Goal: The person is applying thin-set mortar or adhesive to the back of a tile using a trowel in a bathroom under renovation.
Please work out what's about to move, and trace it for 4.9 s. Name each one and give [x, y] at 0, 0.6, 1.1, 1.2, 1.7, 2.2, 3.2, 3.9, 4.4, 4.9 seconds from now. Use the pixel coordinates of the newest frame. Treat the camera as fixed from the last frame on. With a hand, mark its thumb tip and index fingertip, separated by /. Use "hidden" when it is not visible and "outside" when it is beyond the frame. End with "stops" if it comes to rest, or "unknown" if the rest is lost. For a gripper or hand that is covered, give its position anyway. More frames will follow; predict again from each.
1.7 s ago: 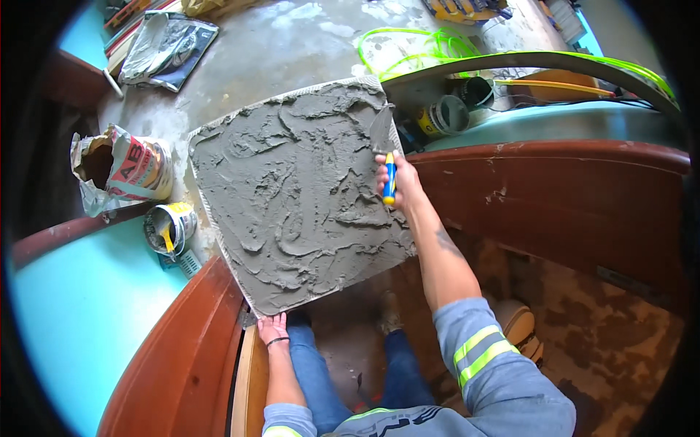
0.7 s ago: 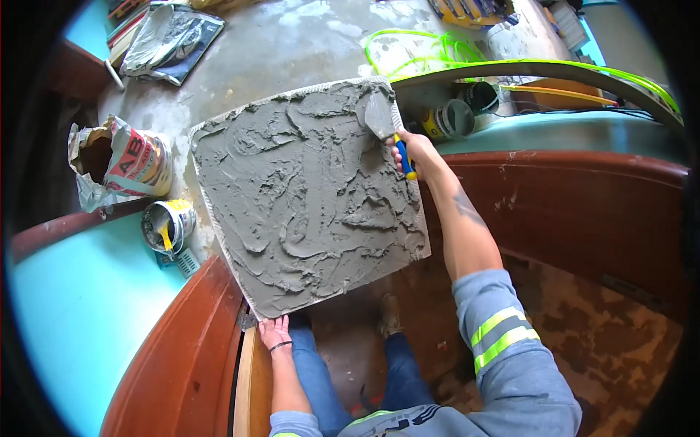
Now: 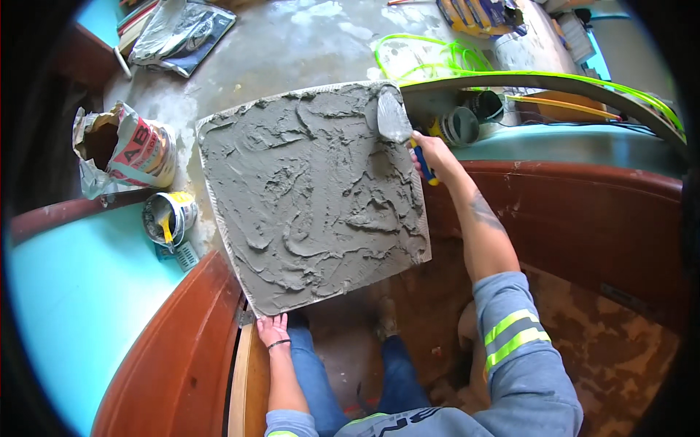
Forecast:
pointed trowel with blue and yellow handle: [398, 127] [400, 173] [412, 195] [392, 186] [431, 180] [422, 247] [400, 277] [401, 323] [467, 378] [433, 426]
left hand: [261, 314]/[261, 309] [260, 314]/[258, 309] [258, 314]/[256, 309] [257, 313]/[254, 309] [263, 307]/[263, 302] [254, 309]/[254, 304] [245, 292]/[250, 290] [242, 302]/[247, 299] [336, 324]/[333, 325] [485, 319]/[479, 319]
right hand: [412, 133]/[409, 147] [417, 176]/[411, 194] [417, 208]/[416, 216] [409, 204]/[412, 212] [428, 198]/[426, 210] [432, 267]/[432, 269] [393, 291]/[382, 295] [403, 343]/[396, 347] [460, 396]/[451, 396] [432, 432]/[420, 433]

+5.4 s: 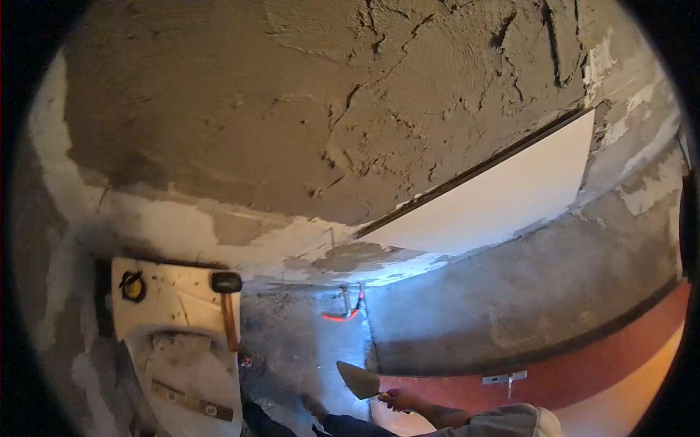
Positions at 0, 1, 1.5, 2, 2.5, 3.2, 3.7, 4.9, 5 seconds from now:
pointed trowel with blue and yellow handle: [363, 385] [348, 365] [395, 309] outside outside outside outside outside outside
left hand: [223, 415]/[228, 413] [227, 432]/[232, 431] [247, 400]/[243, 392] outside outside outside outside outside outside
right hand: [379, 397]/[384, 402] [365, 384]/[370, 382] [391, 356]/[394, 348] [361, 427]/[356, 424] outside outside outside outside outside

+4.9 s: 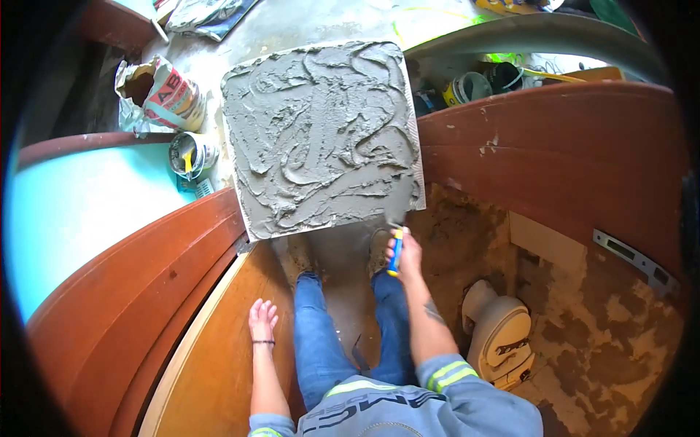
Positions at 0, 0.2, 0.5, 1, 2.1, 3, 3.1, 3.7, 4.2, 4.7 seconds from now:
pointed trowel with blue and yellow handle: [397, 213] [356, 200] [429, 204] [337, 186] [369, 171] [313, 105] [334, 127] [374, 151] [443, 281] [482, 239]
left hand: [262, 304]/[260, 300] [261, 313]/[259, 306] [254, 299]/[253, 294] [253, 296]/[252, 291] [255, 298]/[253, 295] [263, 295]/[263, 292] [268, 290]/[268, 286] [260, 262]/[261, 258] [397, 275]/[397, 266] [409, 266]/[412, 251]
right hand: [403, 229]/[391, 231] [369, 219]/[357, 224] [427, 228]/[430, 230] [350, 207]/[341, 213] [379, 197]/[387, 197] [334, 118]/[329, 125] [353, 143]/[361, 143] [372, 167]/[370, 179] [438, 294]/[439, 292] [469, 251]/[474, 251]

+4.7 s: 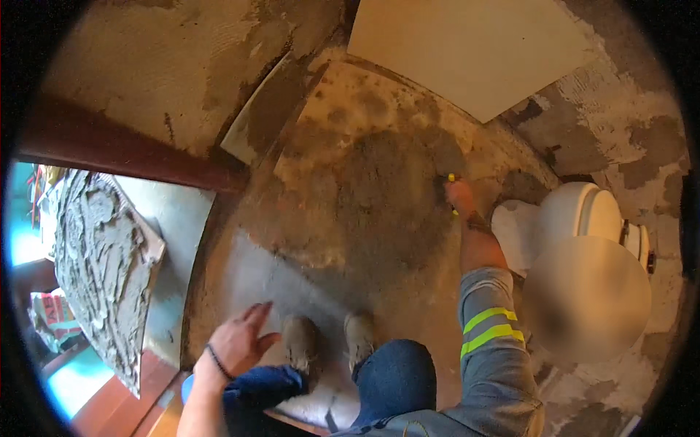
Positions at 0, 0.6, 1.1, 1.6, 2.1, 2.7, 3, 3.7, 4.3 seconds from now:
pointed trowel with blue and yellow handle: [446, 162] [364, 174] [382, 211] [357, 224] [393, 227] hidden hidden [391, 212] [434, 215]
left hand: [280, 340]/[272, 309] [300, 310]/[315, 284] [274, 297]/[280, 266] [268, 306]/[260, 278] [287, 301]/[277, 268] [299, 284]/[289, 257] [307, 287]/[297, 257] [277, 306]/[267, 274] [287, 291]/[282, 255]
right hand: [447, 191]/[453, 186] [368, 217]/[371, 211] [385, 246]/[384, 242] [347, 245]/[350, 248] [400, 253]/[398, 250] [421, 243]/[426, 235] [423, 250]/[428, 241] [387, 229]/[385, 234] [430, 247]/[437, 238]

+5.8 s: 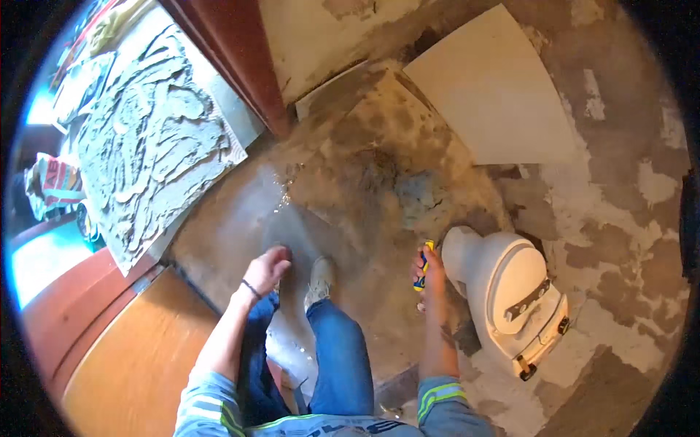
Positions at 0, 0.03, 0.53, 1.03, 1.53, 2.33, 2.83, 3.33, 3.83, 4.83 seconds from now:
pointed trowel with blue and yellow handle: [422, 216] [426, 219] [487, 233] [88, 238] [125, 172] [204, 216] [213, 219] [254, 268] [143, 283] [136, 201]
left hand: [286, 271]/[285, 259] [276, 271]/[274, 259] [185, 348]/[182, 343] [174, 341]/[172, 332] [161, 334]/[164, 328] [131, 258]/[157, 249] [132, 265]/[159, 255] [149, 288]/[168, 280] [166, 335]/[175, 331] [225, 411]/[228, 408]
right hand: [425, 246]/[419, 251] [432, 249]/[426, 254] [472, 269]/[470, 279] [135, 378]/[146, 356] [130, 197]/[140, 190] [215, 239]/[219, 231] [229, 244]/[224, 259] [267, 291]/[267, 298] [150, 292]/[157, 304] [145, 206]/[142, 225]

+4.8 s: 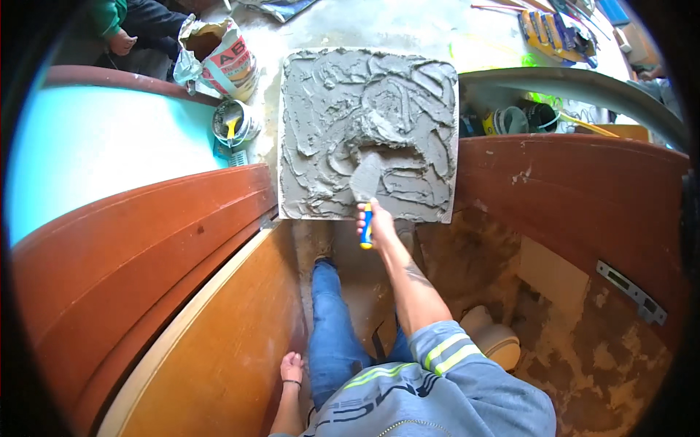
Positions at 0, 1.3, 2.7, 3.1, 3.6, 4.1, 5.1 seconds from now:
pointed trowel with blue and yellow handle: [366, 189] [443, 229] [336, 222] [446, 197] [340, 176] [454, 182] [333, 145]
left hand: [296, 354]/[295, 352] [281, 316]/[282, 312] [279, 327]/[281, 324] [283, 324]/[284, 321] [278, 313]/[279, 308] [294, 290]/[295, 286] [293, 226]/[285, 224]
right hand: [375, 201]/[361, 210] [449, 251]/[451, 255] [349, 238]/[360, 241] [448, 215]/[451, 223] [350, 187]/[349, 198] [461, 195]/[460, 205] [357, 152]/[361, 166]

